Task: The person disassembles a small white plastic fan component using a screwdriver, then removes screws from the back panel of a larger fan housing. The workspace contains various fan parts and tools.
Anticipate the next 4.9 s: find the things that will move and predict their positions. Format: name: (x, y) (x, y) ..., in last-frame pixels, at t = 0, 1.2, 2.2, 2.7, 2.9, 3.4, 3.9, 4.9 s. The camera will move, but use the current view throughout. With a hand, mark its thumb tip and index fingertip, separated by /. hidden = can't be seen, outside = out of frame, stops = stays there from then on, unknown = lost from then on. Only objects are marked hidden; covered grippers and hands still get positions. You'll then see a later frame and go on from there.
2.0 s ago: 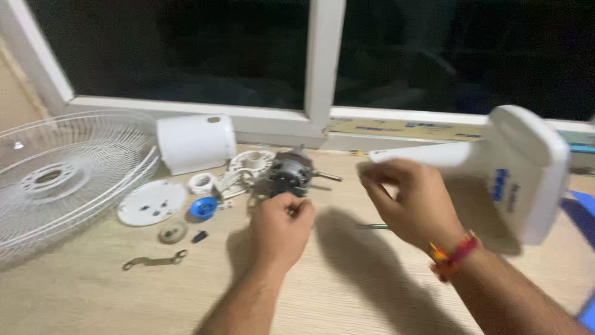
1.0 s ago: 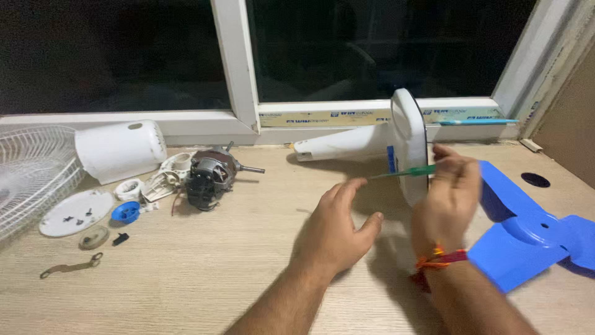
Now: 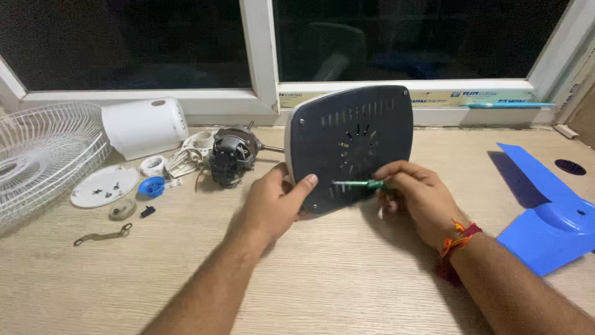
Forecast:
green screwdriver: (364, 184) (331, 219) (333, 224) (337, 221) (335, 220) (328, 216) stops
left hand: (312, 177)/(307, 177) (306, 176)/(302, 193) (308, 177)/(302, 197) (321, 184)/(310, 185) (322, 185)/(312, 187) (321, 184)/(309, 193) (321, 183)/(311, 185) (322, 185)/(313, 186)
right hand: (388, 175)/(376, 177) (338, 226)/(333, 217) (339, 231)/(336, 224) (350, 218)/(335, 233) (348, 213)/(328, 229) (341, 231)/(335, 225) (343, 212)/(341, 229) (337, 217)/(342, 224)

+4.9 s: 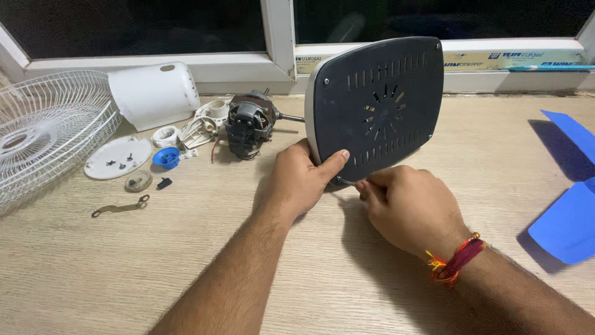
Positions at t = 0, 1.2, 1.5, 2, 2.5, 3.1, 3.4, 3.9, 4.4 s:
green screwdriver: (355, 185) (358, 191) (358, 190) (359, 189) (357, 192) (358, 190) (359, 189) (358, 187) (375, 188)
right hand: (361, 187)/(365, 195) (365, 196)/(369, 204) (364, 194)/(370, 206) (366, 189)/(370, 205) (363, 189)/(366, 209) (367, 190)/(368, 207) (367, 188)/(370, 206) (366, 188)/(373, 205) (357, 194)/(380, 182)

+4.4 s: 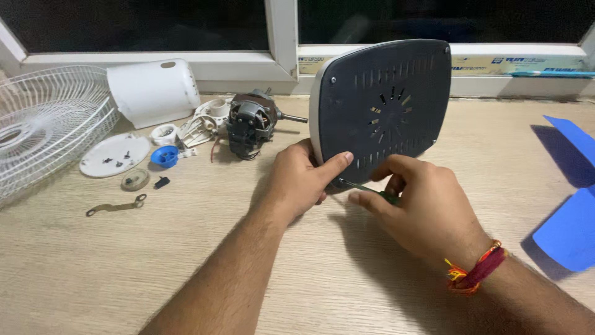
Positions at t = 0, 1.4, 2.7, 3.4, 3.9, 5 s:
green screwdriver: (374, 192) (375, 190) hidden hidden hidden (389, 221)
small silver screw: (341, 181) (339, 181) (341, 183) (343, 183) (357, 164) hidden
left hand: (348, 157)/(335, 163) (347, 155)/(333, 162) (350, 155)/(338, 160) (351, 156)/(338, 162) (334, 135)/(311, 124) (251, 105)/(263, 121)
right hand: (356, 198)/(379, 185) (367, 198)/(369, 187) (349, 187)/(355, 183) (350, 188)/(350, 175) (364, 170)/(363, 170) (370, 166)/(367, 166)

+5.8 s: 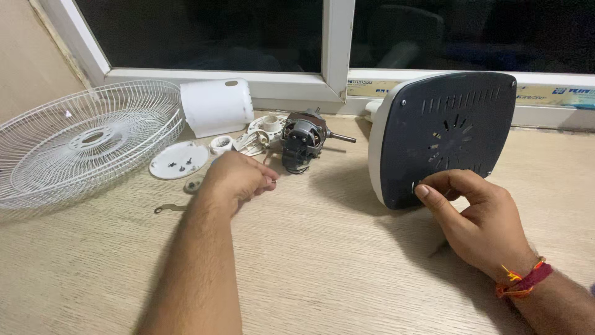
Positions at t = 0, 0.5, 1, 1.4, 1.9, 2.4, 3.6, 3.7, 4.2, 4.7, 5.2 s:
green screwdriver: (441, 248) (441, 248) (441, 248) (454, 233) (453, 238) (450, 202) (432, 194) (425, 201) (411, 202) (412, 203) (420, 209)
white fan base with dark bottom panel: (446, 138) (446, 138) (446, 138) (446, 138) (444, 138) (385, 140) (384, 109) (381, 109) (387, 107) (390, 108) (391, 109)
small silver screw: (489, 172) (489, 172) (489, 172) (489, 172) (490, 171) (423, 194) (395, 190) (388, 191) stops
left hand: (273, 182)/(277, 177) (268, 176)/(269, 167) (262, 187)/(264, 173) (273, 162)/(275, 157) (406, 197)/(383, 177) (335, 158)/(317, 153) (379, 165)/(372, 154) (374, 162)/(368, 157) (377, 157)/(382, 166) (383, 168)/(383, 171) (383, 167)/(387, 175)
right hand: (418, 191)/(421, 193) (422, 192)/(423, 193) (422, 191)/(425, 194) (435, 229)/(434, 215) (463, 238)/(455, 230) (458, 207)/(451, 211) (439, 201)/(442, 207) (432, 206)/(436, 212) (418, 206)/(419, 212) (417, 207)/(424, 216) (408, 211)/(422, 216)

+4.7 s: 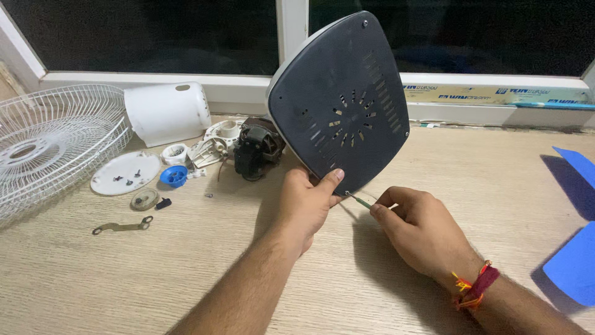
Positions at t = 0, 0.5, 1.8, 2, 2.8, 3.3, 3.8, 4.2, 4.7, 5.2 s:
green screwdriver: (366, 204) (374, 210) (376, 204) (376, 207) (370, 205) (368, 204) (376, 206) (377, 207) stops
right hand: (372, 207)/(380, 215) (364, 212)/(378, 215) (375, 211)/(375, 207) (365, 216)/(375, 203) (375, 209)/(370, 209) (380, 204)/(378, 204) (376, 208)/(371, 185) (368, 212)/(387, 213) (372, 206)/(382, 207) (381, 212)/(389, 214)

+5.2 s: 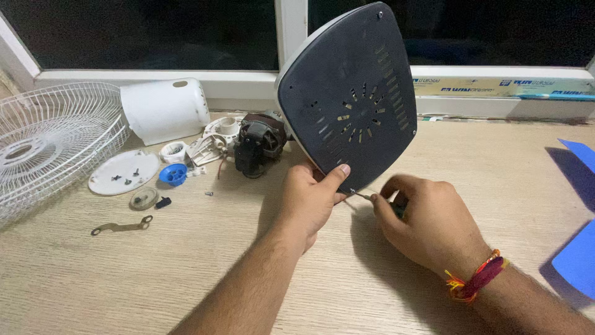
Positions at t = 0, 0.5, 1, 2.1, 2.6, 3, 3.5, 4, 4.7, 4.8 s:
green screwdriver: (382, 203) (379, 200) (397, 196) hidden hidden hidden (385, 203) stops
white fan base with dark bottom panel: (351, 102) (350, 104) (355, 105) (363, 105) (364, 107) (378, 113) (391, 109) stops
small silver screw: (352, 191) (352, 191) (354, 193) (359, 194) (363, 196) (364, 191) (367, 184) (365, 190) hidden hidden
left hand: (343, 167)/(346, 168) (345, 166)/(348, 171) (349, 168)/(351, 171) (355, 168)/(355, 172) (355, 168)/(356, 172) (354, 171)/(350, 169) (355, 177)/(342, 173) (366, 197)/(367, 188) (201, 187)/(200, 185) (200, 196)/(197, 192)
right hand: (383, 208)/(391, 209) (379, 205)/(386, 199) (394, 201)/(393, 190) (362, 197)/(375, 197) (366, 203)/(369, 190) (370, 198)/(369, 183) (373, 190)/(370, 187) (374, 192)/(367, 192) (374, 185)/(374, 183) (380, 182)/(383, 183)

